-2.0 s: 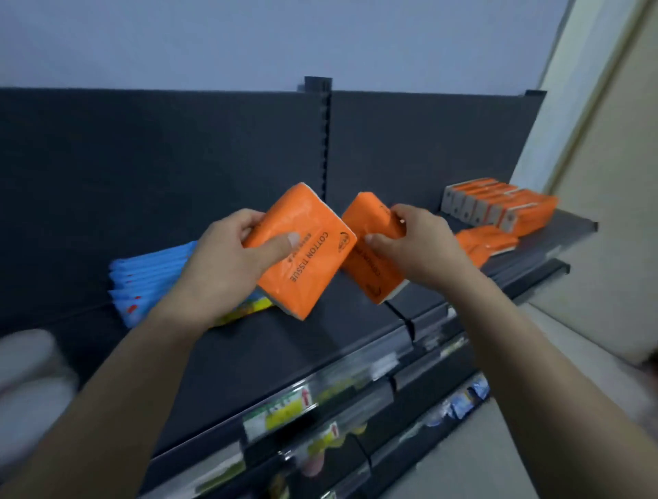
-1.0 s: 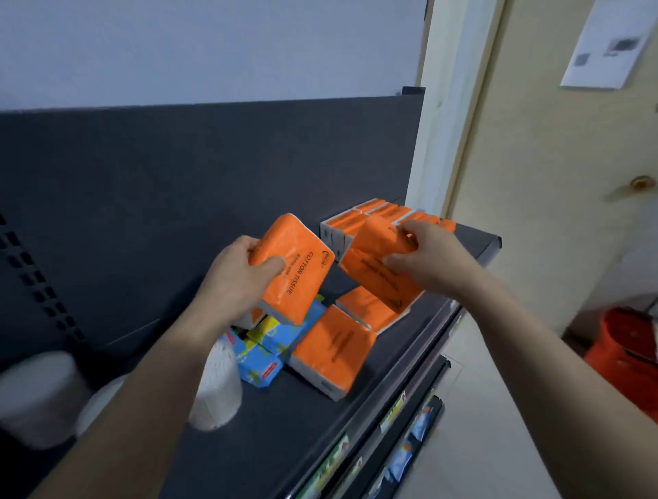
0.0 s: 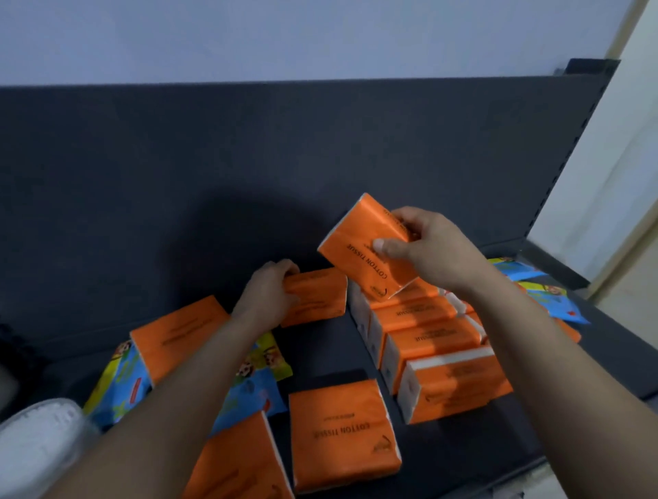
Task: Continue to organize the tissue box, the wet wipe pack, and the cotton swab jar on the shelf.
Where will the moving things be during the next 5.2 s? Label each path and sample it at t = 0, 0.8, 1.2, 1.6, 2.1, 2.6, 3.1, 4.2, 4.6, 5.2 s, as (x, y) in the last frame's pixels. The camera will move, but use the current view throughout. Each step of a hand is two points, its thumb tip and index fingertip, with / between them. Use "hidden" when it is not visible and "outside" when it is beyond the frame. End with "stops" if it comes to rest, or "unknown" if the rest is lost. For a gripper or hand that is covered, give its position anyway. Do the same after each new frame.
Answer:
orange tissue pack: (311, 295) (309, 274) stops
orange tissue pack: (368, 248) (301, 308) (299, 315) stops
orange tissue pack: (180, 334) (180, 334) (180, 334) (196, 337) (190, 345) (197, 336) (273, 370) (335, 353) stops
orange tissue pack: (342, 434) (342, 434) (342, 434) (342, 434) (347, 437) (326, 332) (340, 328) (331, 312) (328, 307) (328, 307)
orange tissue pack: (239, 463) (239, 463) (239, 463) (239, 463) (239, 463) (239, 463) (239, 463) (239, 463) outside (319, 436)
left hand: (296, 294)/(300, 268) (242, 283)/(260, 271) (210, 308)/(221, 297) (185, 337)/(160, 312) (181, 355)/(159, 323) (180, 342)/(162, 316) (257, 375)/(254, 338) (214, 385)/(210, 372) (122, 470)/(122, 467) (199, 410)/(205, 393)
right hand: (370, 242)/(374, 226) (312, 303)/(311, 269) (326, 291)/(321, 268) (296, 326)/(290, 314) (328, 439)/(317, 385) (326, 326)/(313, 295) (344, 303)/(320, 288) (295, 339)/(275, 331) outside/(206, 439) (324, 427)/(294, 395)

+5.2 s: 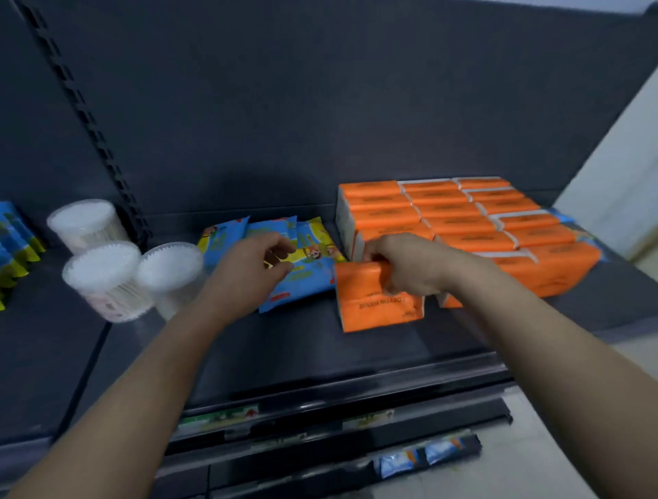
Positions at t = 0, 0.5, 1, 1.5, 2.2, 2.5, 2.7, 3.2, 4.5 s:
orange tissue pack: (378, 295) (398, 272) (392, 269) stops
blue wet wipe pack: (300, 276) (300, 276) (300, 277) (244, 293) (227, 283) (1, 311) outside outside outside
blue wet wipe pack: (271, 228) (271, 228) (271, 228) (265, 240) (280, 187) (120, 187) outside outside outside
left hand: (290, 263)/(295, 251) (283, 266)/(289, 252) (291, 285)/(273, 250) (236, 287)/(211, 273) (194, 259)/(194, 258) outside outside outside outside
right hand: (386, 285)/(361, 264) (415, 264)/(407, 229) (327, 231)/(320, 214) (260, 239)/(265, 220) (276, 193)/(286, 181) (81, 202)/(96, 189) outside outside outside

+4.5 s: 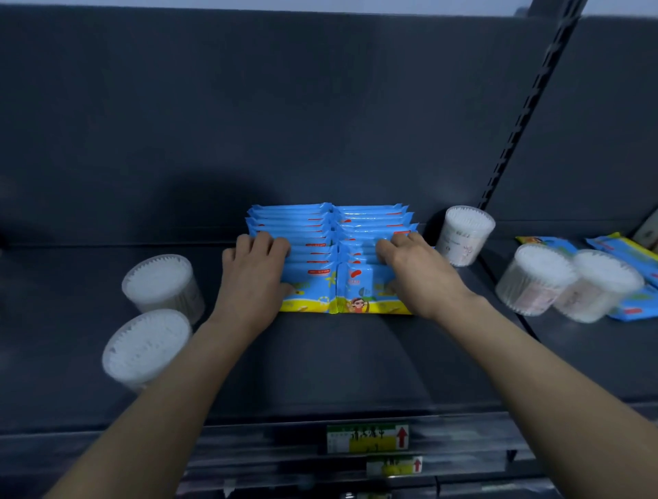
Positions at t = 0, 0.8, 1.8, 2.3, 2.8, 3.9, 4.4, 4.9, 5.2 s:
blue wet wipe pack: (300, 288) (281, 284) (281, 284) (281, 284) (281, 284) (281, 284) (281, 284) (281, 284) hidden
blue wet wipe pack: (635, 305) (635, 305) (633, 299) (609, 305) (607, 322) (647, 311) (544, 376) (333, 383) (299, 338)
blue wet wipe pack: (627, 254) (627, 254) outside (645, 259) (657, 278) outside (626, 290) (442, 301) (400, 302)
left hand: (288, 291)/(282, 256) (346, 261)/(347, 249) outside/(656, 278) (625, 301)/(633, 287) (617, 319)/(628, 315) outside (617, 380)/(576, 359) (355, 373)/(351, 364) (311, 346)/(301, 340)
right hand: (398, 274)/(382, 252) (415, 258)/(410, 248) outside (646, 276)/(632, 259) (654, 278)/(636, 267) outside (610, 282)/(599, 270) (435, 296)/(427, 277) (394, 292)/(376, 277)

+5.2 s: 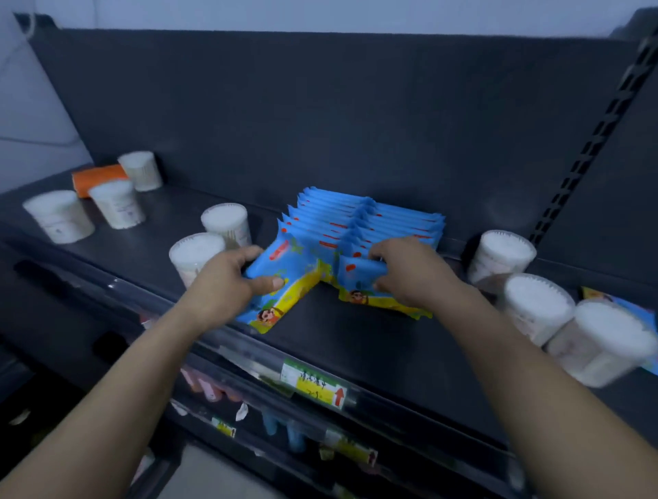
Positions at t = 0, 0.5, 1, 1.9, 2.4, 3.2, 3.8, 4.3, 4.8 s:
blue wet wipe pack: (284, 279) (311, 264) (312, 261) (296, 254) stops
blue wet wipe pack: (380, 286) (363, 280) (363, 281) (389, 284) (389, 284) (389, 284) (389, 284) hidden hidden
blue wet wipe pack: (625, 309) (625, 309) (625, 309) (625, 309) (625, 309) (620, 326) outside (568, 217) (395, 301)
cotton swab jar: (534, 310) (534, 310) (534, 310) (534, 310) (534, 310) (534, 310) (494, 311) (449, 297) (322, 305)
left hand: (284, 282)/(278, 275) (305, 260)/(308, 251) (284, 270)/(298, 242) (432, 264)/(439, 254) (591, 295)/(597, 283) (570, 282)/(569, 266) (570, 329)/(545, 265) (508, 314)/(473, 245) (332, 319)/(334, 251)
right hand: (377, 275)/(368, 259) (375, 270)/(370, 250) (381, 277)/(387, 249) (545, 298)/(558, 279) outside (611, 323)/(635, 321) outside (593, 216)/(609, 201) (395, 300)/(398, 278)

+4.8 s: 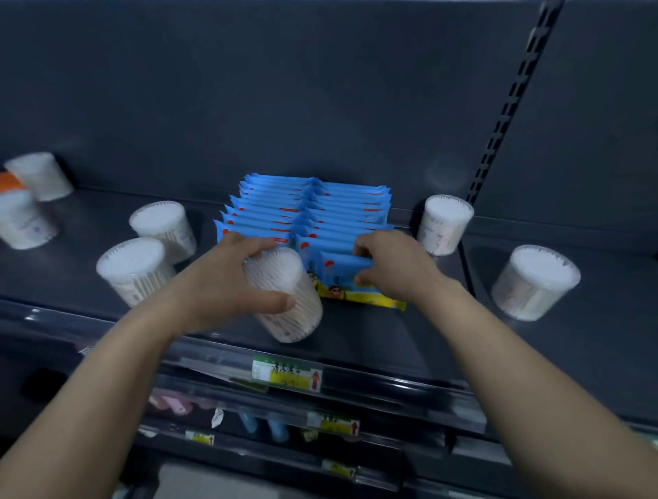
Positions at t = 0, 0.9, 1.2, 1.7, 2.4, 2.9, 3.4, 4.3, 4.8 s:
blue wet wipe pack: (355, 278) (338, 274) (332, 273) stops
cotton swab jar: (284, 294) (396, 283) (460, 283) (607, 331) (607, 347) (601, 353) (592, 353) stops
cotton swab jar: (535, 282) (535, 282) (530, 285) outside outside outside (656, 367) stops
cotton swab jar: (444, 224) (444, 224) (444, 224) (444, 224) (444, 224) (444, 224) (452, 226) (513, 249) (573, 288)
left hand: (296, 307)/(288, 238) (422, 302)/(408, 229) (504, 295)/(476, 230) outside/(638, 276) (656, 373)/(655, 294) outside/(625, 312) (491, 218)/(459, 195) (572, 240)/(510, 223) (630, 269)/(560, 253)
right hand: (356, 276)/(355, 255) (475, 250)/(507, 229) (514, 273)/(546, 251) outside outside outside (629, 248)/(620, 238) (612, 240)/(599, 227) outside

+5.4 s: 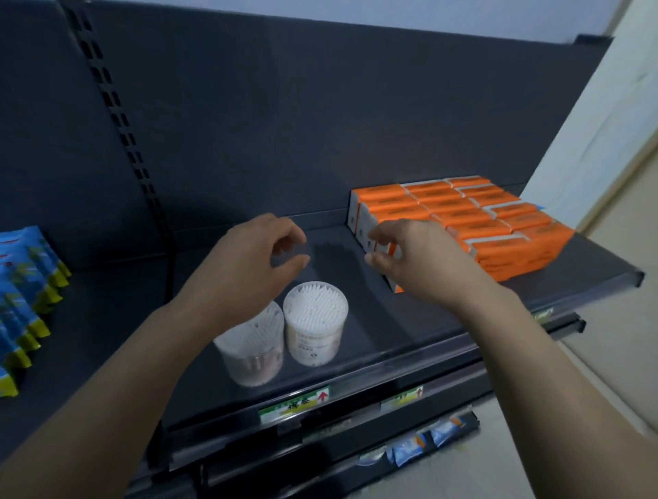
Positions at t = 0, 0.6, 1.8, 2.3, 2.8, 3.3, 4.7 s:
cotton swab jar: hidden outside outside outside outside hidden (147, 291)
cotton swab jar: hidden outside outside outside outside outside (275, 277)
left hand: (309, 255)/(309, 244) (109, 393)/(100, 374) unknown
right hand: (367, 249)/(372, 235) (198, 315)/(186, 277) unknown

